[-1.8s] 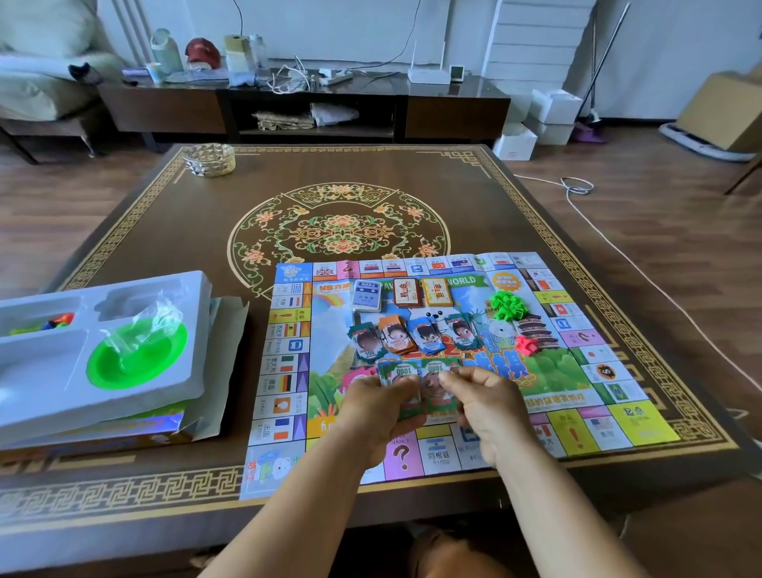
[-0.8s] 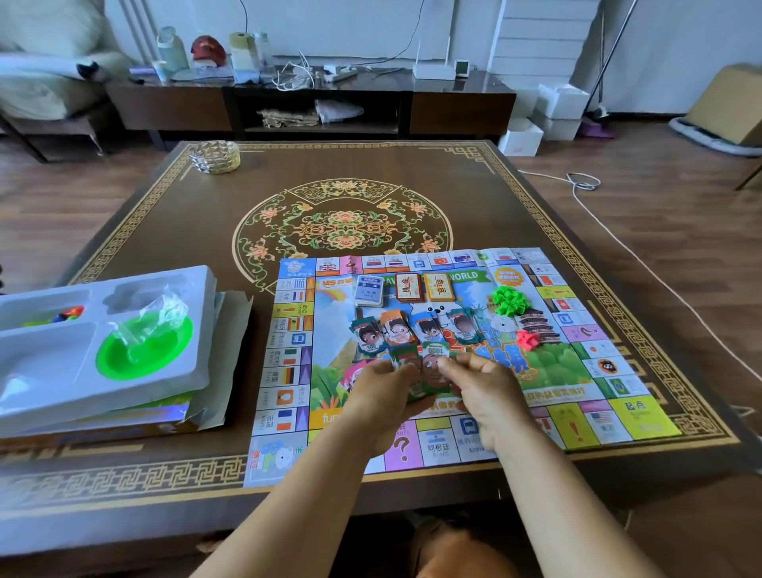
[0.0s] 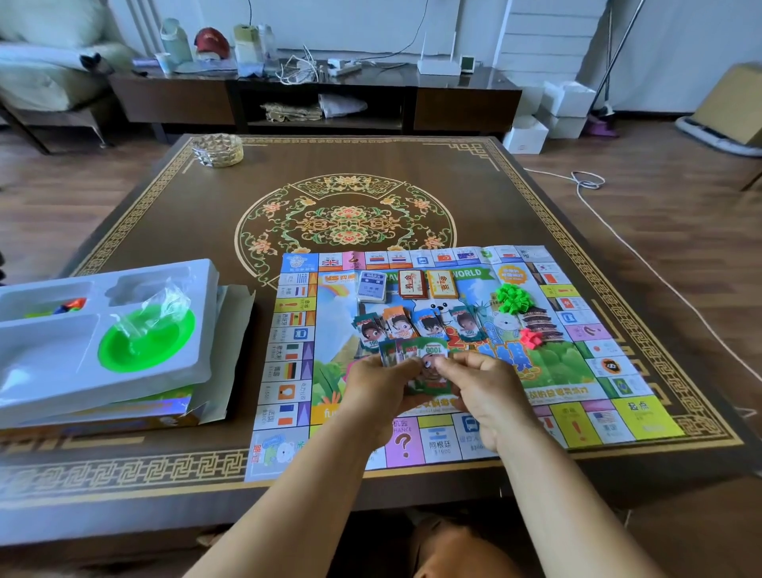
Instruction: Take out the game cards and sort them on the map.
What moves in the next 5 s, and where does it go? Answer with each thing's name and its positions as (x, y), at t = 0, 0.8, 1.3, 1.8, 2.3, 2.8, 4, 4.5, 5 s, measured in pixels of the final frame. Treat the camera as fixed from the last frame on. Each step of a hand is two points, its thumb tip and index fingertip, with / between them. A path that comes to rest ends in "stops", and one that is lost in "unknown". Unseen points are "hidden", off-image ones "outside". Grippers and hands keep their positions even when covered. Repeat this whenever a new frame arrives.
stack of game cards, blue ones at the bottom: (402, 360) (409, 359) (404, 359) (406, 369) (406, 372) (407, 374) (396, 370) (378, 379) (387, 387)
green character cards: (433, 361) (439, 358) (441, 362) (439, 361) (440, 365) (474, 356) (452, 366) stops
left hand: (423, 362)/(418, 365) (431, 354)/(425, 364) (433, 358)/(432, 365) (425, 349)/(432, 362) (428, 356)/(436, 364) (417, 356)/(427, 364) (418, 374)/(424, 378) (411, 378)/(402, 379) (411, 386)/(412, 395)
right hand: (431, 356)/(437, 360) (428, 350)/(437, 361) (432, 353)/(435, 363) (435, 351)/(441, 359) (439, 355)/(447, 357) (470, 345)/(480, 352) (413, 372)/(418, 375) (410, 375)/(422, 380) (411, 383)/(415, 390)

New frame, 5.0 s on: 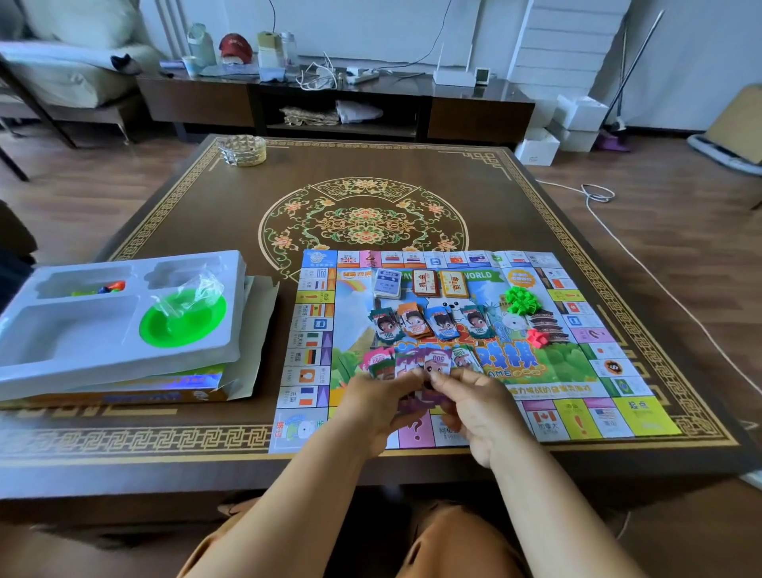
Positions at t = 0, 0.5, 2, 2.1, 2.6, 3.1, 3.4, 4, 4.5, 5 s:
stack of game cards, blue ones at the bottom: (402, 373) (399, 377) (379, 369) (378, 367) (386, 371) (387, 372) (390, 368) (400, 366) (406, 371) (410, 377)
purple character cards: (435, 369) (437, 377) (423, 363) (424, 363) (419, 371) hidden hidden hidden hidden hidden
green character cards: hidden hidden hidden hidden hidden (423, 375) (424, 374) (431, 372) (440, 373) (437, 372)
left hand: (425, 373)/(426, 382) (423, 381)/(419, 385) (409, 366)/(410, 378) (401, 363)/(402, 377) (395, 373)/(396, 372) (399, 377)/(404, 375) (409, 366)/(405, 372) (415, 370)/(414, 378) (422, 371)/(427, 374) (423, 366)/(430, 373)
right hand: (425, 371)/(428, 378) (426, 378)/(431, 383) (429, 362)/(436, 366) (430, 354)/(435, 361) (415, 349)/(422, 357) (423, 374)/(429, 382) (422, 373)/(428, 385) (425, 373)/(430, 379) (437, 371)/(446, 377) (431, 373)/(439, 376)

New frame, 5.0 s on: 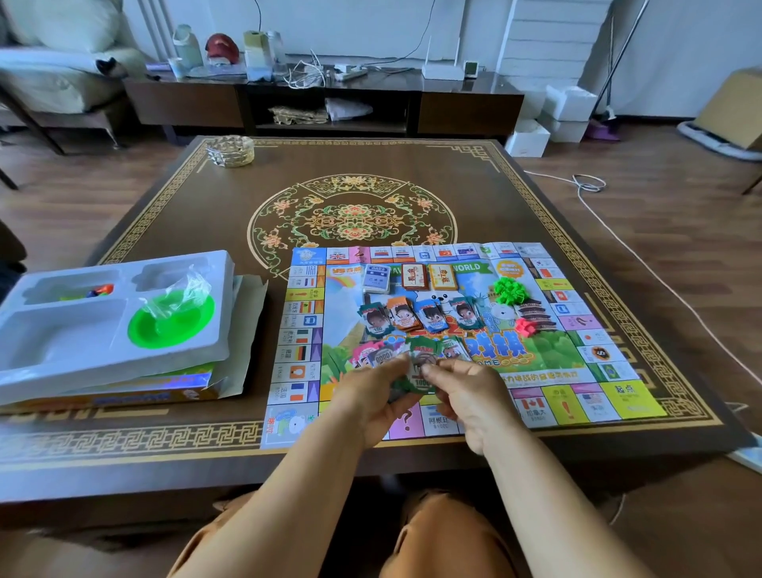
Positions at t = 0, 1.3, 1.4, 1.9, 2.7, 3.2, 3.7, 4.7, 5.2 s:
stack of game cards, blue ones at the bottom: (398, 369) (409, 359) (408, 359) (423, 355) (415, 352) (415, 344) (418, 346) (419, 350) (418, 364)
green character cards: (424, 362) (453, 353) stops
left hand: (410, 358)/(417, 365) (412, 359)/(428, 363) (410, 363)/(426, 357) (425, 354)/(426, 359) (417, 353)/(422, 354) (416, 345)/(415, 351) (414, 346)/(425, 346) (418, 349)/(413, 352) (421, 356)/(430, 352)
right hand: (418, 364)/(426, 366) (464, 351)/(464, 355) (463, 349)/(468, 350) (432, 351)/(432, 358) (441, 350)/(423, 348) (430, 342)/(437, 343) (427, 343)/(431, 345) (435, 349)/(436, 345) (422, 352)/(422, 345)

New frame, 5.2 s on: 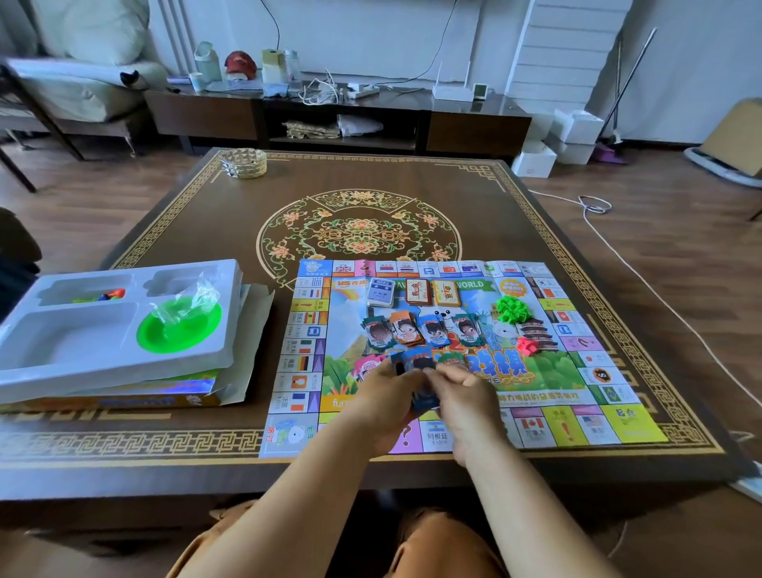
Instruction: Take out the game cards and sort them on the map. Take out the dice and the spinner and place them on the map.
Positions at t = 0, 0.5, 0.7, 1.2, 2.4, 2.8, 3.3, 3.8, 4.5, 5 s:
stack of game cards, blue ones at the bottom: (419, 379) (432, 371) (431, 384) (431, 388) (437, 324) (432, 329) stops
left hand: (422, 371)/(431, 367) (421, 375)/(433, 376) (415, 383)/(416, 397) (413, 385)/(420, 386) (408, 319)/(403, 316) (399, 325)/(400, 321) (387, 316)/(395, 317) (290, 309)/(296, 317) (145, 328)/(146, 318) (160, 325)/(154, 303)
right hand: (423, 367)/(423, 360) (436, 380)/(439, 401) (438, 391)/(446, 413) (444, 386)/(430, 386) (451, 316)/(451, 323) (448, 328)/(450, 322) (442, 295)/(439, 300) (297, 291)/(300, 312) (200, 318)/(189, 318) (183, 309)/(189, 307)

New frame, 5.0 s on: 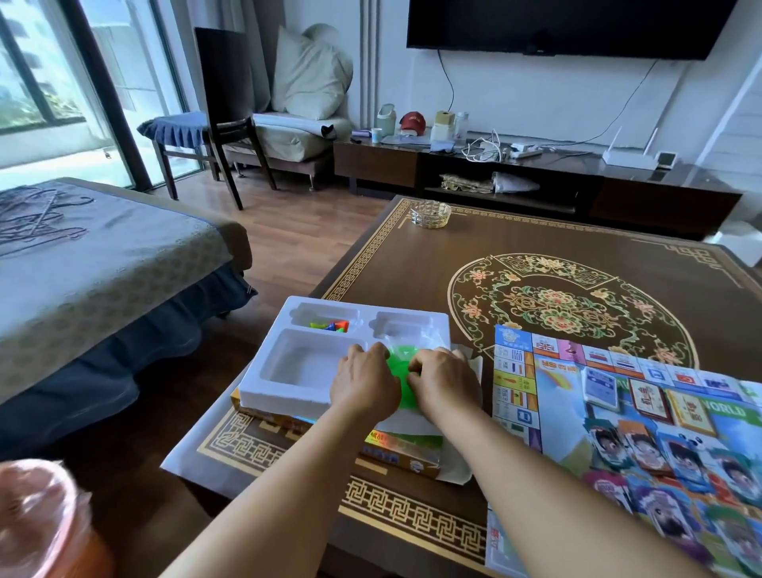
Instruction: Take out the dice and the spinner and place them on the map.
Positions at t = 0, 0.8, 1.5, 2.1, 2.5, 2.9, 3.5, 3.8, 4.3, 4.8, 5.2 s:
green plastic spinner: (402, 379) (402, 379) (415, 375) (415, 385) (420, 380) (423, 375) (425, 349) (467, 358) (570, 403) (677, 424) (733, 438)
left hand: (391, 374)/(383, 348) (388, 363)/(368, 350) (381, 360)/(385, 342) (390, 355)/(387, 360) (410, 359)/(403, 345) (417, 341)/(411, 349) (417, 312)/(413, 330) (465, 329)/(458, 338) (580, 388)/(564, 377) (674, 396)/(654, 390) (752, 406)/(723, 412)
right hand: (413, 363)/(411, 360) (417, 355)/(413, 351) (444, 364)/(441, 345) (451, 365)/(435, 351) (450, 363)/(451, 353) (458, 358)/(453, 353) (430, 346)/(428, 347) (479, 363)/(468, 330) (590, 386)/(570, 362) (722, 411)/(683, 375) (731, 409)/(705, 400)

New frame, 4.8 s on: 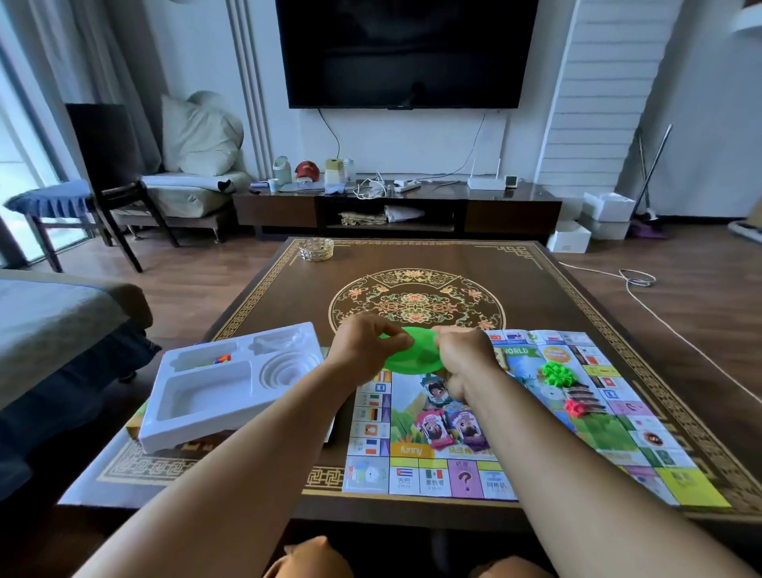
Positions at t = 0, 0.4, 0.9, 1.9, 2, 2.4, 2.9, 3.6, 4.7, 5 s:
green plastic spinner: (414, 350) (436, 349) (444, 354) (569, 411) (582, 424) (579, 435) (575, 436) (575, 436) hidden hidden
left hand: (410, 335)/(405, 335) (440, 329)/(432, 337) (454, 342)/(449, 343) (538, 409)/(538, 401) (550, 423)/(553, 418) (536, 431)/(538, 424) (550, 400)/(550, 402) (379, 355)/(384, 367) (189, 361)/(193, 356) (194, 363)/(196, 356)
right hand: (448, 339)/(432, 325) (450, 336)/(445, 336) (464, 336)/(453, 335) (607, 418)/(592, 406) (621, 428)/(604, 419) (618, 430)/(607, 432) (590, 394)/(583, 397) (404, 341)/(396, 357) (215, 357)/(206, 361) (216, 360)/(217, 354)

